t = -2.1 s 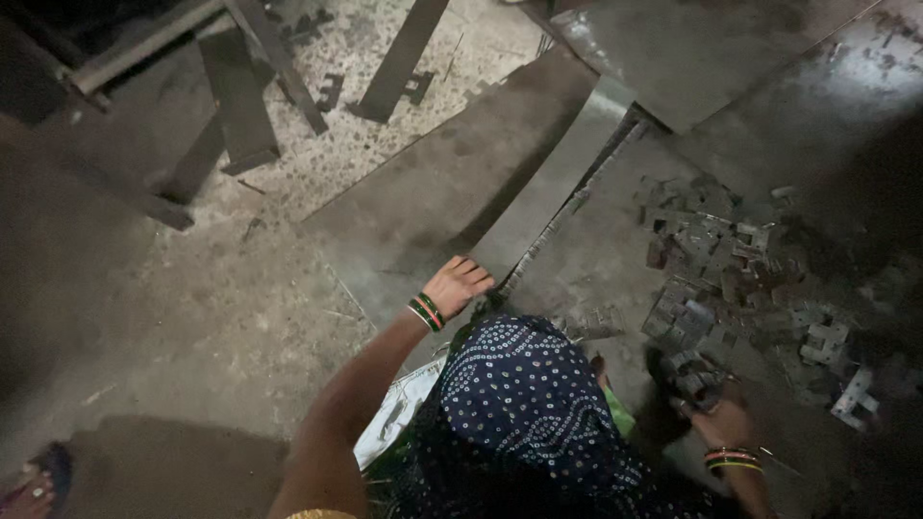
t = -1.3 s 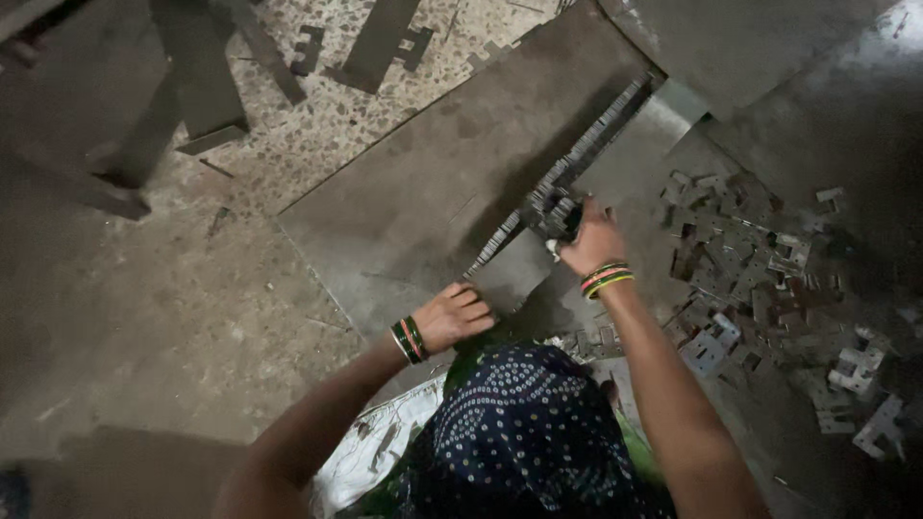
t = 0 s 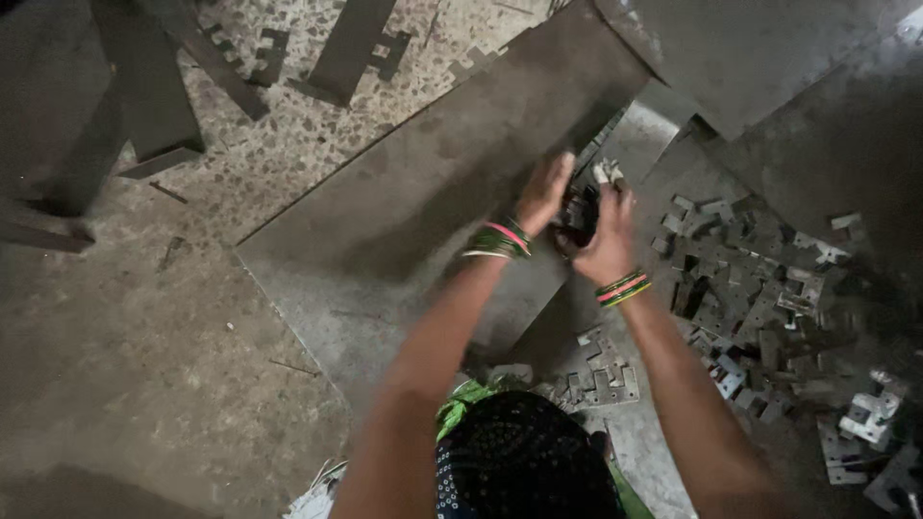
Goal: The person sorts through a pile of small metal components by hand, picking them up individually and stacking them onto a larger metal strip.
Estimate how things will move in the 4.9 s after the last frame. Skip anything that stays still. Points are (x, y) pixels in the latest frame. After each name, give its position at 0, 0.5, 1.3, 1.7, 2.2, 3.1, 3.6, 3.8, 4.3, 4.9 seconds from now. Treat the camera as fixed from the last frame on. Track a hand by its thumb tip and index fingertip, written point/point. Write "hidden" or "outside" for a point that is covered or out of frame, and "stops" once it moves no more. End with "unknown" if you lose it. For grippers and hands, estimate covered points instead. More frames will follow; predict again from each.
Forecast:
stack of E-shaped metal plates: (580, 206) (568, 201) (604, 139) (610, 146) (624, 121) stops
long metal strip: (545, 274) (545, 274) (543, 253) (547, 228) stops
bunch of E-shaped metal plates: hidden hidden hidden hidden hidden (694, 346) (677, 343) (673, 344) (683, 360) hidden
left hand: (569, 159)/(560, 144) (506, 364)/(499, 336) (467, 410)/(471, 380) (455, 401)/(452, 372) (675, 405)/(681, 369) (694, 284)/(713, 325) (701, 309)/(690, 300) (701, 310)/(686, 299) (693, 342)/(694, 310) (578, 328)/(582, 321)
right hand: (564, 228)/(607, 172) (568, 237)/(597, 181) (606, 176)/(640, 127) (613, 183)/(658, 134) (861, 375)/(903, 357) (807, 352)/(807, 316) (789, 354)/(793, 318) (801, 353)/(821, 338) (746, 409)/(775, 389) (483, 400)/(481, 345)

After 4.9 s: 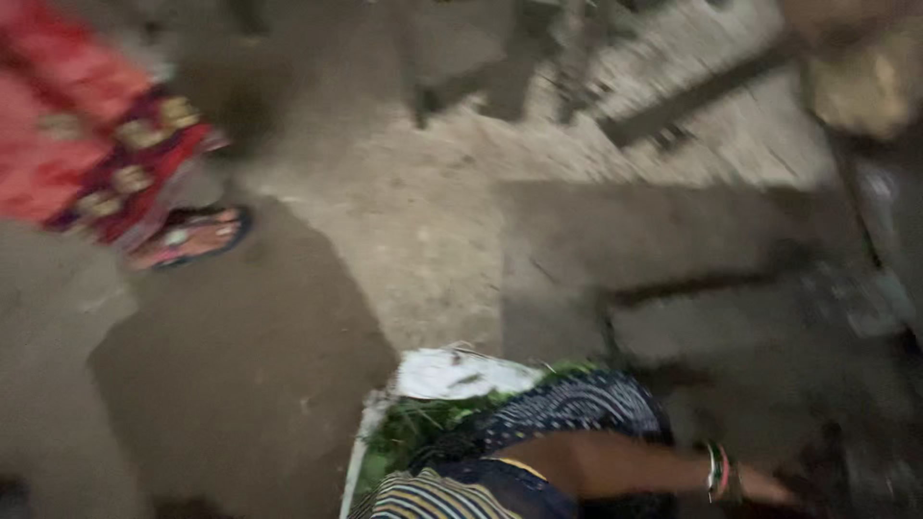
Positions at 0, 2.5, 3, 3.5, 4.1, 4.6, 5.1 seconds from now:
bunch of E-shaped metal plates: hidden hidden (716, 314) (728, 356) (737, 360) (746, 373) (746, 387)
E-shaped metal plate: hidden hidden hidden hidden (838, 336) (838, 336) (821, 363)
left hand: (751, 383)/(751, 388) (639, 264)/(650, 275) (731, 293)/(730, 296) (747, 335)/(716, 311) (756, 332)/(711, 313) (764, 342)/(736, 320) (773, 366)/(754, 346)

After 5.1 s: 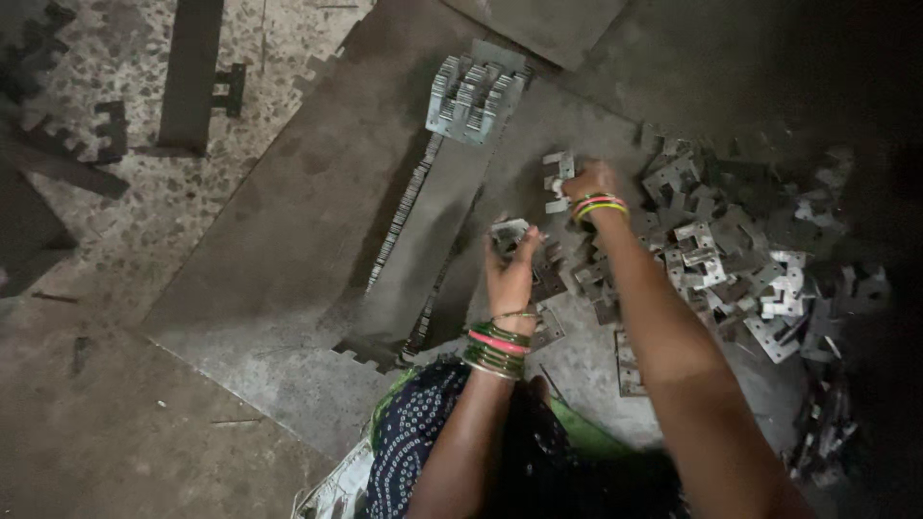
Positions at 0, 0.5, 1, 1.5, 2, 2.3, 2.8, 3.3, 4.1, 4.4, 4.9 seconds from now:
bunch of E-shaped metal plates: (528, 259) (566, 262) (574, 255) (587, 258) (594, 254) (585, 247) (590, 257) (587, 266) (584, 253) (593, 263) (592, 258)
left hand: (531, 229)/(507, 214) (551, 209)/(563, 201) (555, 208)/(557, 208) (569, 215)/(578, 210) (599, 244)/(571, 219) (579, 223)/(590, 219) (583, 221)/(580, 237) (570, 222)/(588, 231) (557, 211)/(592, 222) (568, 209)/(606, 231) (578, 217)/(581, 221)
right hand: (568, 180)/(587, 169) (635, 256)/(623, 236) (666, 259)/(656, 243) (700, 233)/(719, 210) (664, 259)/(688, 246) (670, 259)/(685, 254) (678, 254)/(677, 217) (655, 240)/(658, 236) (680, 236)/(683, 209) (667, 254)/(644, 228) (672, 253)/(641, 238)

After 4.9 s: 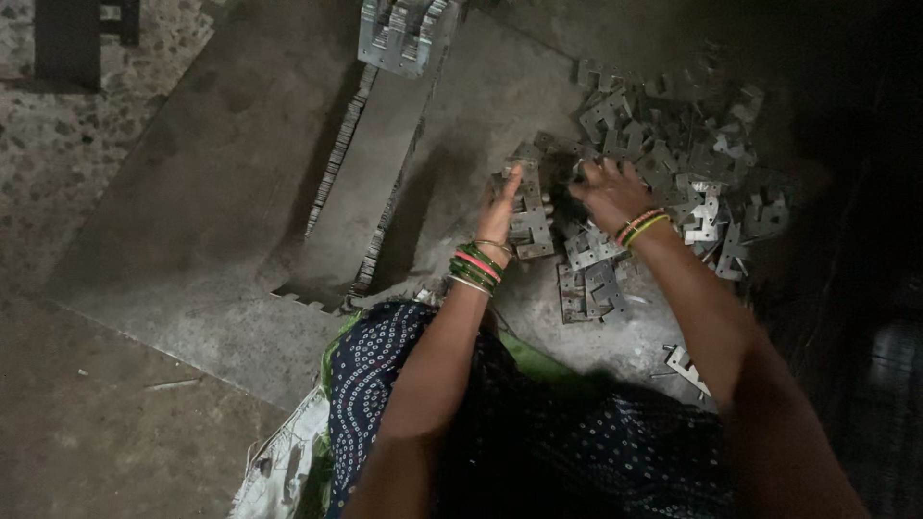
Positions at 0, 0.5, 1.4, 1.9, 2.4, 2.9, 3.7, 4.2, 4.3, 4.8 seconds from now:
bunch of E-shaped metal plates: (529, 211) (527, 209) (536, 213) (526, 205) (523, 208) (548, 223) (530, 224) (540, 229) stops
left hand: (517, 168)/(518, 175) (500, 162)/(529, 177) (506, 162)/(551, 184) (502, 156)/(533, 167) (518, 169)/(528, 171) (552, 192)/(547, 193) (533, 181)/(534, 180) (544, 185)/(550, 192) (548, 186)/(561, 199) (528, 175)/(534, 174)
right hand: (600, 206)/(572, 192) (593, 212)/(604, 190) (611, 200)/(615, 187) (661, 277)/(665, 263) (616, 234)/(636, 211) (614, 258)/(598, 239) (610, 287)/(624, 262) (609, 236)/(606, 209) (614, 237)/(601, 209) (605, 226)/(606, 210)

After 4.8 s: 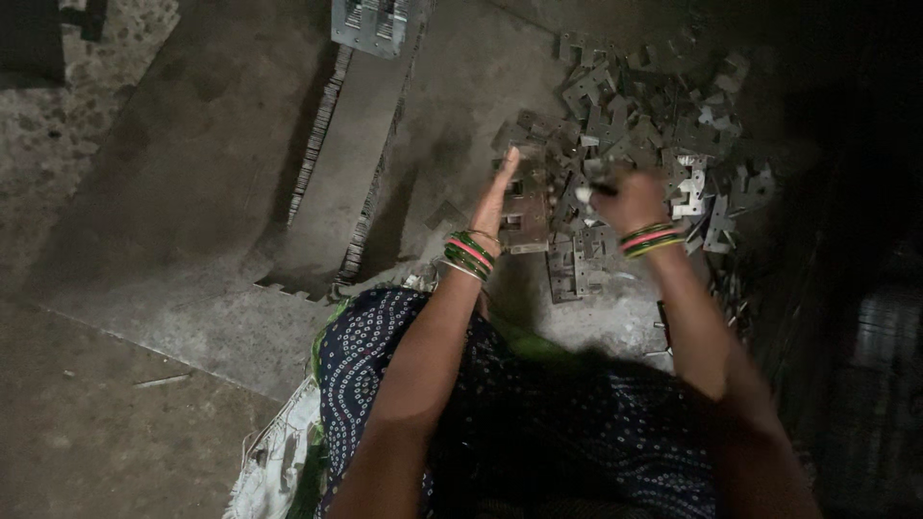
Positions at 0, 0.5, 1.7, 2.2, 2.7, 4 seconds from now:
left hand: (513, 155)/(519, 154) (510, 152)/(518, 156) (500, 150)/(511, 146) (534, 182)/(543, 182) (528, 179)/(542, 179) (516, 169)/(533, 164)
right hand: (592, 204)/(592, 187) (592, 201)/(596, 178) (580, 283)/(594, 276) (613, 230)/(623, 207) (609, 227)/(620, 203) (548, 283)/(564, 280)

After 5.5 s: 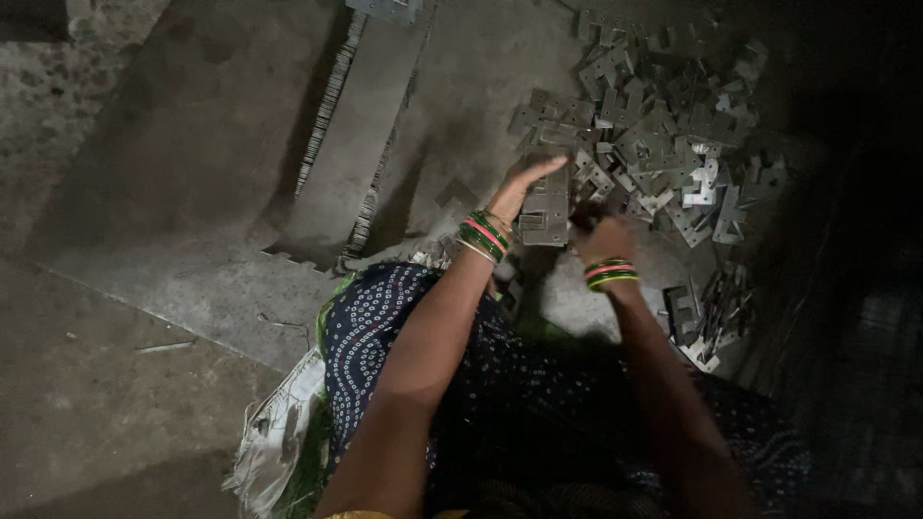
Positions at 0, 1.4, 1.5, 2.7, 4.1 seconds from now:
bunch of E-shaped metal plates: (545, 202) (533, 186) (532, 195) (527, 249) (432, 78)
left hand: (546, 161)/(564, 156) (515, 140)/(533, 143) (521, 149)/(535, 151) (533, 190)/(536, 199) (395, 222)/(367, 181)
right hand: (583, 230)/(598, 224) (583, 195)/(575, 182) (578, 202)/(571, 186) (541, 276)/(553, 258) (435, 117)/(461, 75)

